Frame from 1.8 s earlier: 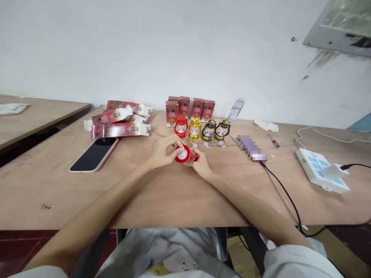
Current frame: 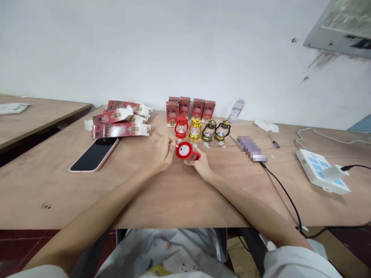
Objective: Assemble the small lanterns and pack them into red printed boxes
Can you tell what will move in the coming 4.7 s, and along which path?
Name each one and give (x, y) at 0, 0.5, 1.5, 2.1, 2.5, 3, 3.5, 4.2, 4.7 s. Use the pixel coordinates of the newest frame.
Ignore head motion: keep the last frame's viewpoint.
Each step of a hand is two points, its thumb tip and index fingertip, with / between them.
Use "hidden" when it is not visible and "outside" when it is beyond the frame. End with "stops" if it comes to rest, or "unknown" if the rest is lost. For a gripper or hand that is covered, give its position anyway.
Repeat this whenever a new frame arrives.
left hand: (176, 143)/(175, 148) (182, 144)/(182, 145) (183, 145)/(182, 146) (183, 146)/(182, 147) (181, 146)/(181, 147) (183, 146)/(182, 147) (183, 146)/(183, 147) (186, 145)/(183, 146) (185, 145)/(183, 142)

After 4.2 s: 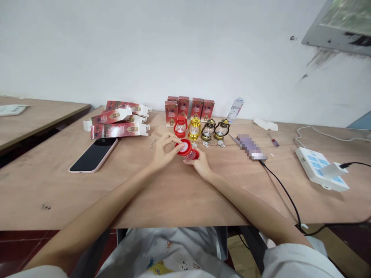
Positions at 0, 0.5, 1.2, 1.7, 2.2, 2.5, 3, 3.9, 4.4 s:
left hand: (185, 145)/(183, 146) (184, 144)/(182, 142) (186, 147)/(189, 142) (186, 147)/(189, 142) (186, 148)/(189, 143) (187, 148)/(184, 143) (188, 148)/(184, 148) (187, 148)/(184, 148) (186, 148)/(183, 144)

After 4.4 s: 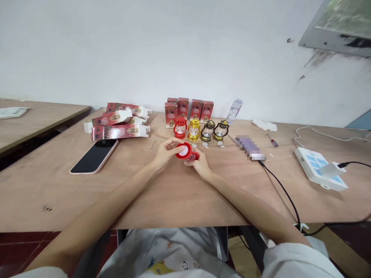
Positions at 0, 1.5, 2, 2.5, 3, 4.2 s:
small red lantern: (187, 152) (186, 145) (173, 165) (173, 195) (183, 154) (187, 148)
left hand: (186, 148)/(183, 145) (161, 136)/(161, 137) (167, 131)/(165, 135) (167, 139)/(167, 141) (165, 132)/(166, 138) (170, 134)/(171, 138)
right hand: (184, 161)/(186, 153) (185, 153)/(192, 151) (185, 152)/(186, 155) (182, 191)/(164, 190) (180, 162)/(183, 146) (183, 155)/(191, 141)

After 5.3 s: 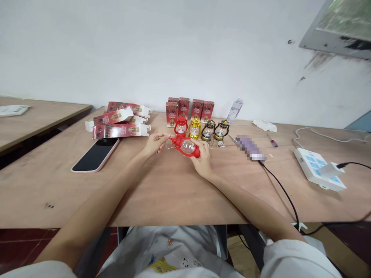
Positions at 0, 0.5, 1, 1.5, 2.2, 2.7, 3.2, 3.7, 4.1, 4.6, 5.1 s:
small red lantern: (186, 147) (187, 147) (185, 149) (185, 150) (184, 148) (186, 147) (184, 152) (195, 144) (194, 147) (199, 144) (199, 144)
red printed box: (120, 130) (120, 130) (120, 130) (120, 130) (120, 130) (120, 130) (120, 130) (119, 132) (120, 132) (156, 131) (166, 143)
left hand: (173, 135)/(169, 140) (172, 135)/(170, 139) (172, 137)/(171, 142) (172, 138)/(171, 142) (173, 140)/(172, 143) (169, 136)/(166, 138) (177, 138)/(178, 134) (140, 136)/(138, 122) (141, 138)/(142, 125) (165, 140)/(160, 133) (174, 154)/(174, 150)
right hand: (189, 152)/(190, 140) (185, 152)/(189, 141) (190, 154)/(188, 142) (189, 155)/(187, 143) (190, 154)/(189, 139) (190, 152)/(189, 140) (184, 158)/(185, 147) (191, 148)/(195, 137) (192, 150)/(199, 141) (182, 168)/(178, 156) (184, 162)/(181, 154)

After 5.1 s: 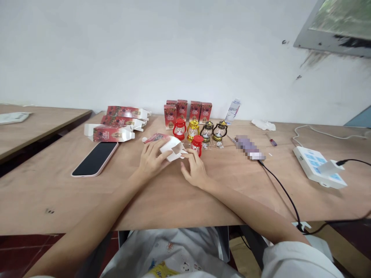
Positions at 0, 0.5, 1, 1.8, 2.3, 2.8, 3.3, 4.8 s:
red printed box: (164, 145) (166, 148) (166, 149) (162, 153) (160, 156) (159, 156) (159, 157) (161, 158)
left hand: (173, 156)/(172, 152) (174, 160)/(178, 156) (175, 162)/(179, 158) (177, 163)/(179, 154) (176, 163)/(177, 156) (174, 162)/(175, 157) (178, 167)/(176, 161) (182, 173)/(180, 162)
right hand: (183, 164)/(180, 156) (186, 162)/(181, 149) (186, 161)/(183, 147) (188, 160)/(181, 150) (185, 160)/(178, 154) (189, 155)/(184, 152) (179, 166)/(179, 157) (176, 167)/(182, 160)

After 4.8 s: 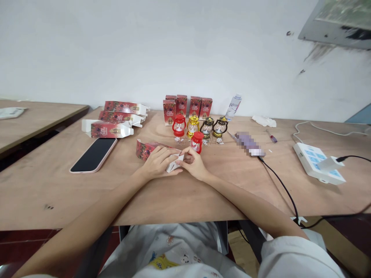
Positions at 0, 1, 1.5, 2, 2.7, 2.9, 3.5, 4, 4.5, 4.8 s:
small red lantern: (197, 142) (197, 142) (197, 142) (197, 142) (197, 142) (196, 143) (197, 134) (174, 122) (185, 127) (181, 125)
red printed box: (161, 154) (168, 151) (168, 145) (169, 140) (170, 141) (168, 142) (169, 142) (176, 149) stops
left hand: (182, 169)/(180, 158) (177, 163)/(178, 153) (173, 157)/(179, 148) (168, 156)/(182, 156) (176, 154)/(162, 127) (173, 154)/(162, 125) (173, 158)/(171, 133) (178, 161)/(173, 138) (181, 159)/(177, 142) (181, 159)/(177, 142)
right hand: (175, 163)/(182, 156) (179, 167)/(178, 144) (182, 159)/(179, 143) (185, 154)/(181, 144) (175, 165)/(177, 144) (183, 154)/(183, 141) (196, 136)/(205, 124) (180, 115)/(179, 116) (186, 115)/(194, 109) (178, 119)/(186, 114)

